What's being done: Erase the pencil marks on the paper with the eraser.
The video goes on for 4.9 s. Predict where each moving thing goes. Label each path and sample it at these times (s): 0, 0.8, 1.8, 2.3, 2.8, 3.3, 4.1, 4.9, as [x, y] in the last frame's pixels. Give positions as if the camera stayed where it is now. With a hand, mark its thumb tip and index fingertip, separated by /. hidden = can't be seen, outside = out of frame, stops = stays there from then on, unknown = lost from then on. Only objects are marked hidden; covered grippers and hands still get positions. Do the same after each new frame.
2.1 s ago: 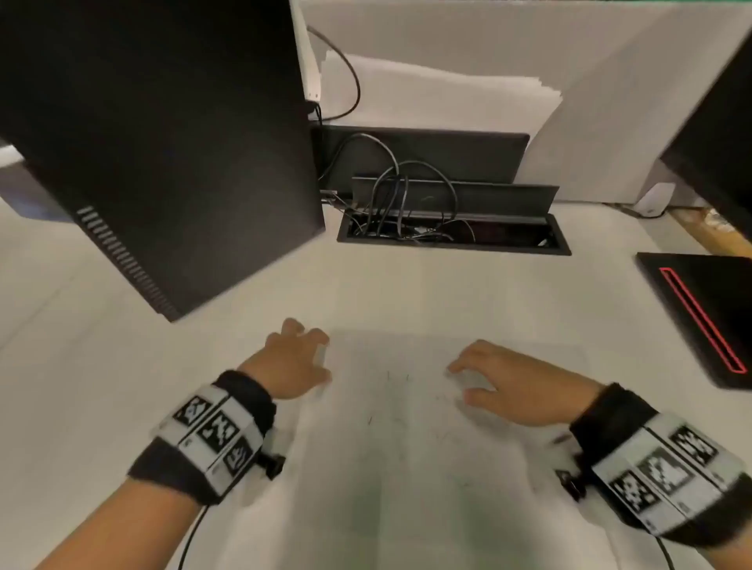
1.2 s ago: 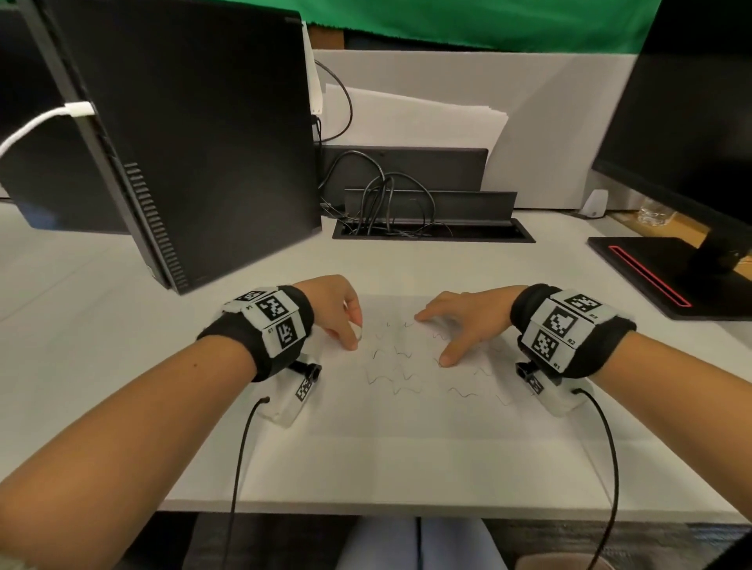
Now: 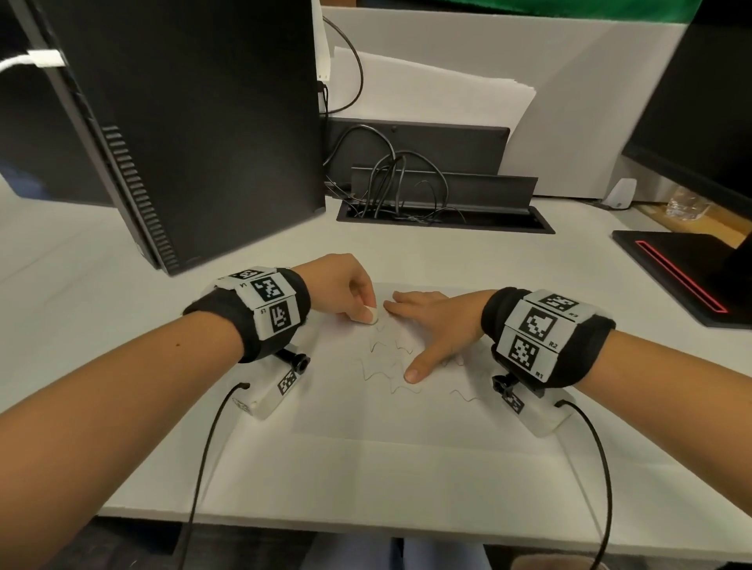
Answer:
small white eraser: [371, 314] [372, 313] [369, 303] [367, 297] [381, 311] [372, 306] [358, 297] [373, 318]
left hand: [376, 316]/[374, 309] [376, 315]/[375, 308] [380, 330]/[378, 326] [372, 296]/[370, 287] [381, 319]/[381, 313] [381, 316]/[382, 311] [360, 298]/[359, 291] [375, 332]/[375, 323]

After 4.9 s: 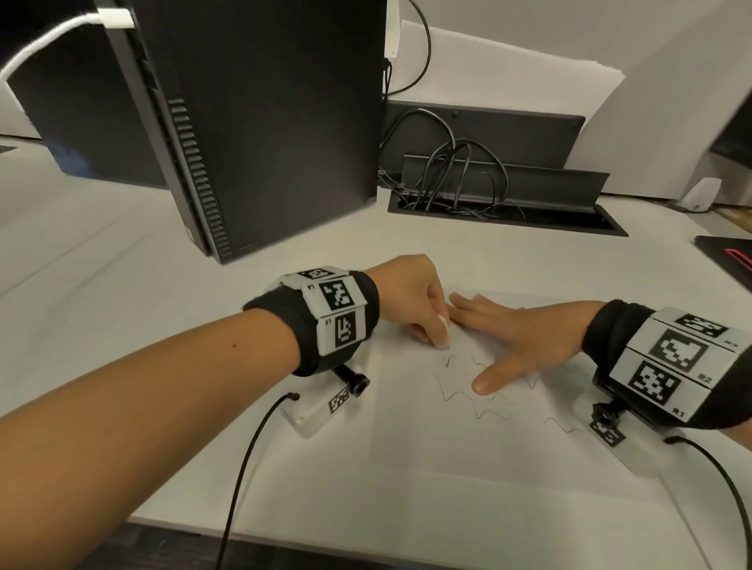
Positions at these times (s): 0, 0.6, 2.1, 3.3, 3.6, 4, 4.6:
small white eraser: [444, 323] [431, 312] [433, 310] [444, 331] [444, 328] [458, 357] [454, 341]
left hand: [446, 339]/[444, 328] [442, 331]/[438, 320] [439, 327]/[431, 319] [453, 348]/[449, 338] [456, 345]/[449, 335] [461, 366]/[458, 356] [464, 355]/[461, 346]
right hand: [470, 391]/[442, 304] [471, 390]/[444, 303] [472, 386]/[456, 298] [475, 414]/[437, 319] [474, 414]/[436, 319] [475, 419]/[431, 325] [476, 420]/[429, 326]

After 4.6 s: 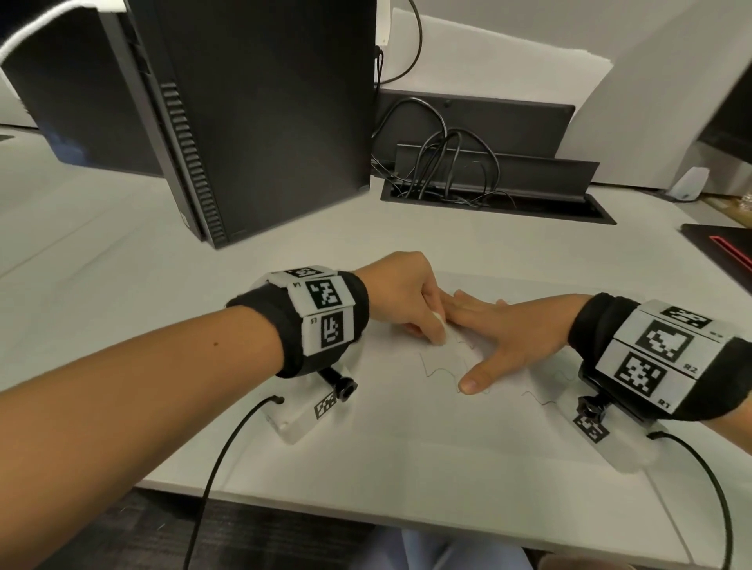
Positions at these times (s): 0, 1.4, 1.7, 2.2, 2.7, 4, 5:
small white eraser: [439, 321] [428, 285] [433, 338] [441, 333] [450, 320] [433, 297] [438, 313]
left hand: [448, 334]/[446, 326] [438, 291]/[437, 287] [438, 345]/[434, 337] [446, 343]/[443, 333] [455, 331]/[453, 323] [428, 305]/[425, 285] [425, 360]/[419, 289]
right hand: [458, 394]/[417, 307] [455, 393]/[428, 294] [458, 390]/[435, 296] [451, 397]/[426, 299] [454, 390]/[421, 304] [442, 294]/[435, 284] [433, 309]/[432, 308]

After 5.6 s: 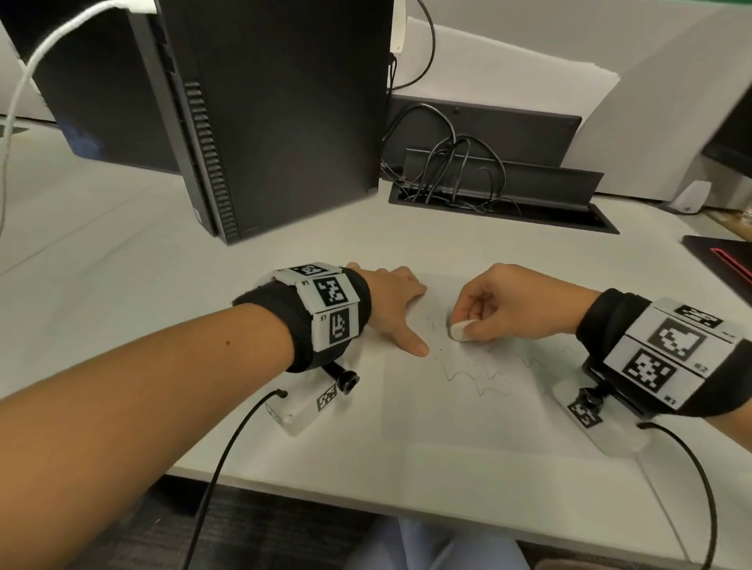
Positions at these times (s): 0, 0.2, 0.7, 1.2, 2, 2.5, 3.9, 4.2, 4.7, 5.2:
small white eraser: [461, 330] [460, 339] [456, 336] [453, 338] [440, 354] [443, 358] [434, 327] [427, 342] [428, 353] [444, 361]
left hand: [430, 353]/[425, 284] [430, 351]/[436, 288] [432, 376]/[436, 291] stops
right hand: [451, 334]/[448, 329] [447, 343]/[448, 338] [445, 341]/[447, 339] [443, 338]/[444, 334] [430, 357]/[435, 352] [432, 361]/[437, 359] [425, 338]/[433, 331] [419, 342]/[428, 336] [421, 354]/[428, 348] [438, 363]/[443, 359]

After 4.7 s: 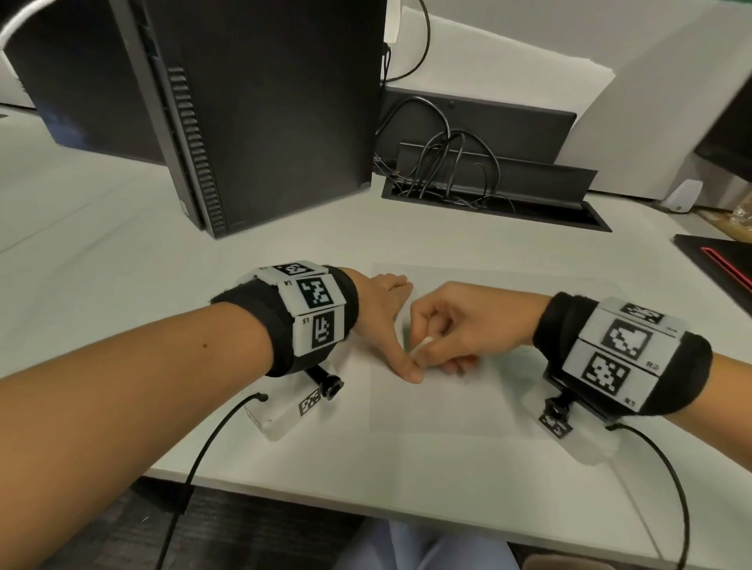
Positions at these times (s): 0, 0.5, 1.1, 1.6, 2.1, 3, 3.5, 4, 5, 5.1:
small white eraser: [419, 350] [436, 359] [444, 349] [451, 340] [456, 337] [457, 340] [466, 367] [469, 377] [444, 353] [458, 334]
left hand: [420, 375]/[413, 284] [421, 373]/[408, 281] [431, 383]/[435, 293] [431, 384]/[436, 291] [429, 386]/[437, 292] [449, 386]/[436, 289] [449, 389]/[435, 291] [448, 392]/[434, 292] [440, 396]/[436, 295] [440, 396]/[436, 292]
right hand: [412, 352]/[419, 345] [429, 360]/[434, 356] [432, 356]/[442, 353] [437, 352]/[445, 347] [441, 346]/[448, 341] [447, 350]/[448, 341] [453, 374]/[451, 369] [459, 385]/[456, 379] [436, 353]/[439, 348] [443, 344]/[449, 339]

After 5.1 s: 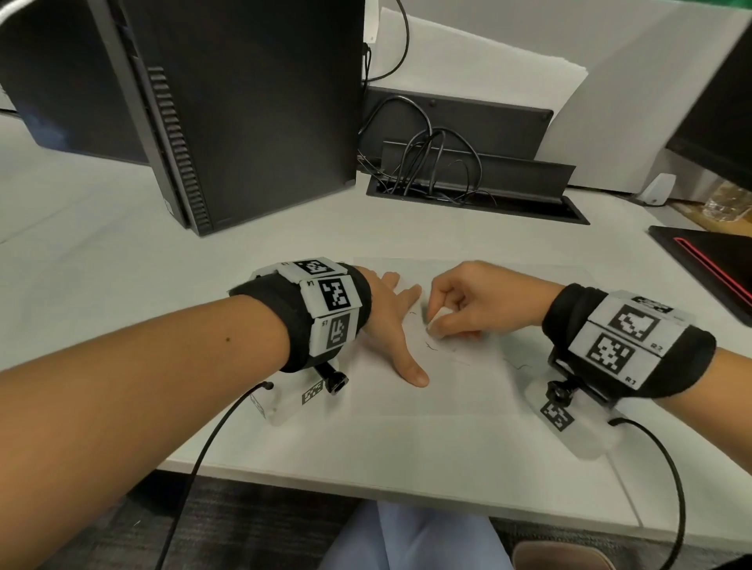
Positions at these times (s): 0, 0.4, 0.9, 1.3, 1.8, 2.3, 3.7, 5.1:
small white eraser: [437, 323] [440, 350] [452, 342] [456, 338] [456, 351] [455, 355] [465, 359] [451, 321]
left hand: [421, 384]/[418, 285] [422, 383]/[416, 283] [433, 380]/[439, 291] [439, 383]/[442, 291] [437, 385]/[442, 290] [436, 386]/[441, 292] [433, 382]/[438, 288] [416, 363]/[418, 282]
right hand: [424, 333]/[429, 328] [434, 353]/[435, 348] [442, 351]/[445, 344] [446, 346]/[448, 340] [446, 358]/[448, 355] [448, 360]/[451, 354] [454, 365]/[458, 360] [440, 335]/[442, 330]

